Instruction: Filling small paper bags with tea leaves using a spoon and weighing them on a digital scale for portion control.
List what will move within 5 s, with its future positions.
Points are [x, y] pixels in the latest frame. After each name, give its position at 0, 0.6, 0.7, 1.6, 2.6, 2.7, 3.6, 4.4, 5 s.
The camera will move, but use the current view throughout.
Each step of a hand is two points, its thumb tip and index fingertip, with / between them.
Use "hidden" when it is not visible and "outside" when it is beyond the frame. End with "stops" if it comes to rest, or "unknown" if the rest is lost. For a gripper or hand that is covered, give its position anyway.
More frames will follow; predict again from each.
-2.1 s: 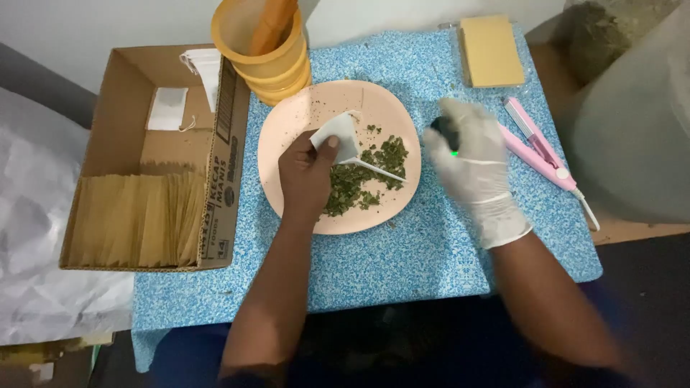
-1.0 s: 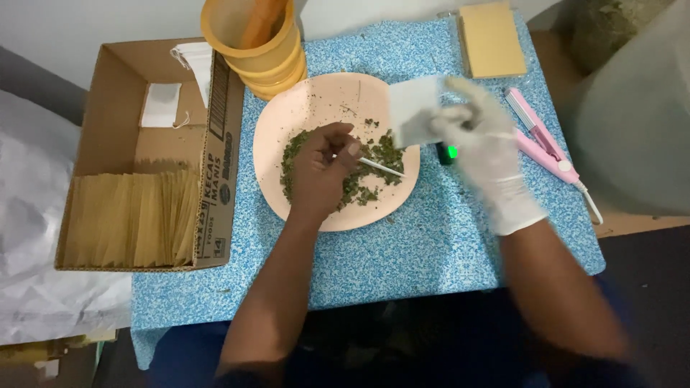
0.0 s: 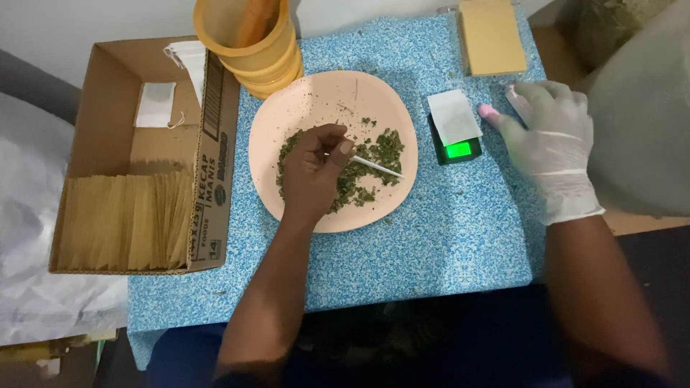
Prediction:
small white paper tea bag: [454, 116] [454, 116] [454, 116] [454, 116] [454, 119] [454, 118] [364, 116] [275, 127] [291, 138]
white plastic spoon: [367, 163] [367, 163] [367, 163] [367, 163] [367, 163] [367, 163] [367, 163] [351, 151] [354, 154]
left hand: [347, 145]/[344, 130] [348, 143]/[344, 129] [346, 144]/[342, 130] [344, 142]/[342, 130] [333, 140]/[334, 128] [333, 140]/[333, 127] [322, 138]/[312, 110] [261, 121]/[264, 124] [266, 123]/[280, 125]
right hand: [482, 109]/[516, 88] [529, 109]/[535, 99] [524, 111]/[528, 93] [529, 119]/[528, 98] [455, 89]/[429, 81] [454, 88]/[427, 83] [377, 87]/[348, 66] [347, 158]/[347, 141] [357, 164]/[369, 151]

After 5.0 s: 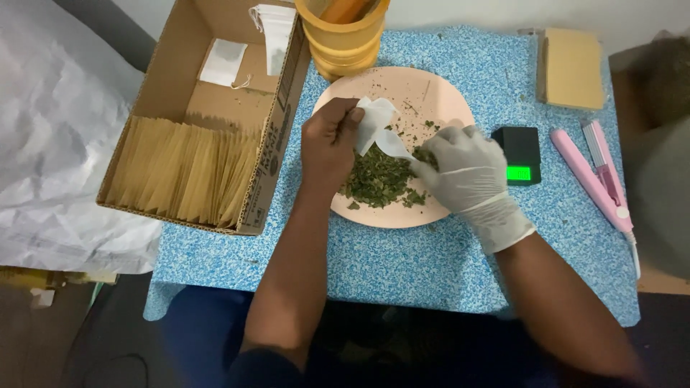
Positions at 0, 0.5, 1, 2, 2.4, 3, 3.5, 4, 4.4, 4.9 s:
small white paper tea bag: [372, 122] [374, 126] [378, 130] [396, 109] [395, 121] [392, 117] [391, 122] [382, 115] [379, 108] [371, 99]
white plastic spoon: [403, 153] [447, 105] [434, 101] [445, 104] [434, 119] [432, 118] [426, 125] [428, 119] [435, 112] [452, 92]
left hand: [353, 102]/[364, 107] [360, 111]/[368, 105] [367, 114]/[376, 111] [374, 123]/[366, 103] [372, 117]/[369, 99] [363, 111]/[364, 95] [366, 111]/[364, 91] [356, 108]/[355, 91] [354, 107]/[352, 92] [352, 106]/[338, 75]
right hand: [417, 163]/[430, 153] [460, 105]/[465, 105] [488, 82]/[477, 105] [459, 96]/[470, 103] [436, 111]/[437, 110] [439, 118]/[438, 110] [434, 128]/[431, 115] [443, 124]/[441, 110] [449, 119]/[448, 107] [468, 99]/[470, 95]

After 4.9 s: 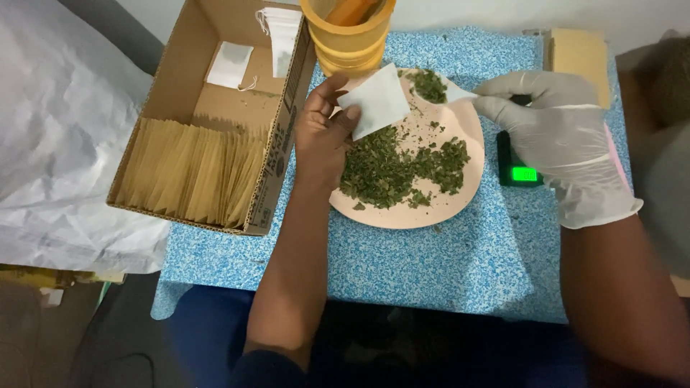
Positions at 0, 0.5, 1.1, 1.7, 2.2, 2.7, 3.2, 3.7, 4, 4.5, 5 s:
small white paper tea bag: [376, 101] [364, 95] [370, 97] [367, 92] [386, 96] [381, 115] [374, 109] [376, 108] [376, 108] [376, 109] [383, 112]
white plastic spoon: [457, 94] [414, 141] [410, 150] [410, 150] [410, 150] [410, 150] [412, 150] [416, 143] [418, 143] [418, 147] [427, 144]
left hand: [357, 108]/[343, 78] [343, 102]/[344, 90] [353, 105]/[344, 98] [348, 103]/[340, 95] [360, 107]/[363, 89] [371, 115]/[372, 109] [359, 109]/[362, 111] [361, 107]/[365, 108] [357, 107]/[362, 107] [357, 107]/[365, 104] [363, 104]/[370, 98]
right hand: [473, 100]/[475, 96] [432, 141]/[434, 136] [384, 64]/[378, 31] [422, 94]/[410, 71] [401, 100]/[396, 88] [395, 102]/[398, 94] [427, 147]/[430, 140] [438, 148]/[440, 136] [436, 151]/[435, 141] [436, 150]/[433, 143] [449, 148]/[446, 140]

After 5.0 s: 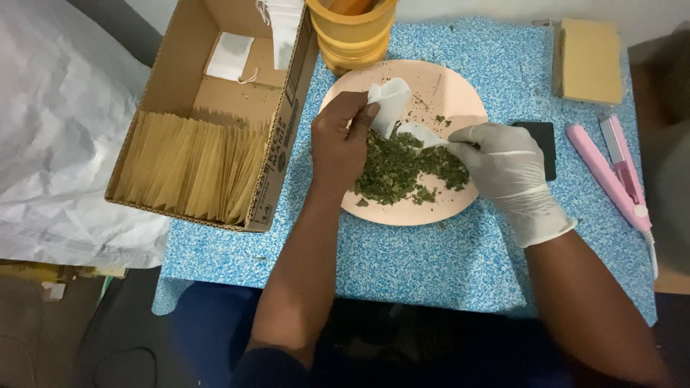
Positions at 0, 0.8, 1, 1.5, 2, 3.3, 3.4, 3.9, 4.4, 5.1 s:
small white paper tea bag: [389, 106] [396, 118] [399, 123] [400, 129] [405, 131] [402, 111] [390, 109] [362, 92] [386, 94] [404, 102]
white plastic spoon: [433, 139] [463, 109] [462, 93] [450, 103] [442, 109] [438, 76] [443, 50] [397, 143] [421, 151] [421, 151]
left hand: [369, 97]/[375, 91] [381, 111]/[379, 111] [384, 117]/[385, 113] [388, 118]/[390, 116] [392, 118]/[401, 99] [387, 115]/[379, 137] [377, 107]/[386, 113] [354, 91]/[353, 78] [377, 102]/[380, 85] [400, 126]/[395, 99]
right hand: [456, 143]/[452, 134] [488, 115]/[486, 110] [491, 97]/[486, 86] [476, 97]/[481, 91] [469, 90]/[471, 99] [474, 56]/[488, 90] [468, 41]/[484, 32] [412, 144]/[416, 137] [405, 115]/[417, 84] [441, 80]/[446, 47]

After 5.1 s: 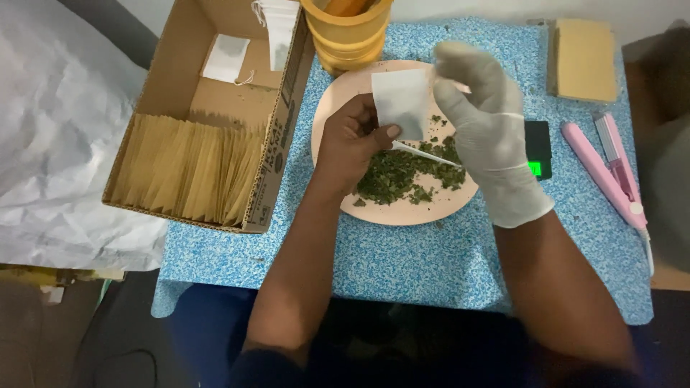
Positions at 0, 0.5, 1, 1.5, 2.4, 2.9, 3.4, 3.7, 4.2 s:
small white paper tea bag: [401, 105] [401, 119] [412, 113] [409, 113] [566, 114] [546, 130] [550, 134] stops
left hand: [397, 128]/[392, 102] [399, 126]/[391, 104] [389, 135]/[409, 118] [398, 123]/[399, 101] [390, 112]/[393, 96] stops
right hand: [437, 82]/[441, 50] [406, 120]/[410, 94] [409, 118]/[421, 74] [426, 114]/[446, 69] [575, 125]/[608, 94] [552, 138]/[578, 106] [594, 127]/[609, 108] [628, 128]/[636, 106] [639, 124]/[648, 104]

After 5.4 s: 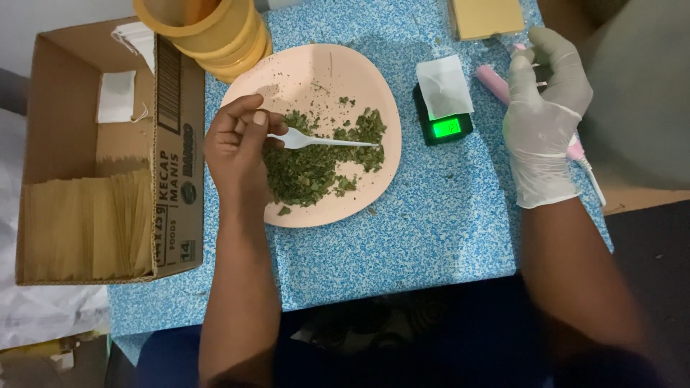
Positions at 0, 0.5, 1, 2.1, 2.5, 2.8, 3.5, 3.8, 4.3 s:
small white paper tea bag: [444, 87] [444, 87] [443, 90] [385, 82] [274, 127] [270, 122] [256, 114] stops
left hand: [260, 114]/[260, 102] [260, 114]/[259, 102] [258, 114]/[257, 101] [287, 129]/[280, 101] [257, 122]/[267, 105] [262, 121]/[265, 106] [240, 114]/[248, 131] [244, 115]/[249, 126] [243, 116]/[252, 117]
right hand: [522, 52]/[523, 31] [519, 54]/[521, 29] [454, 50]/[437, 34] [406, 53]/[375, 31] [278, 85]/[240, 71] [275, 77]/[235, 59] [452, 97]/[434, 76] [461, 96]/[438, 74] [456, 98]/[438, 78]

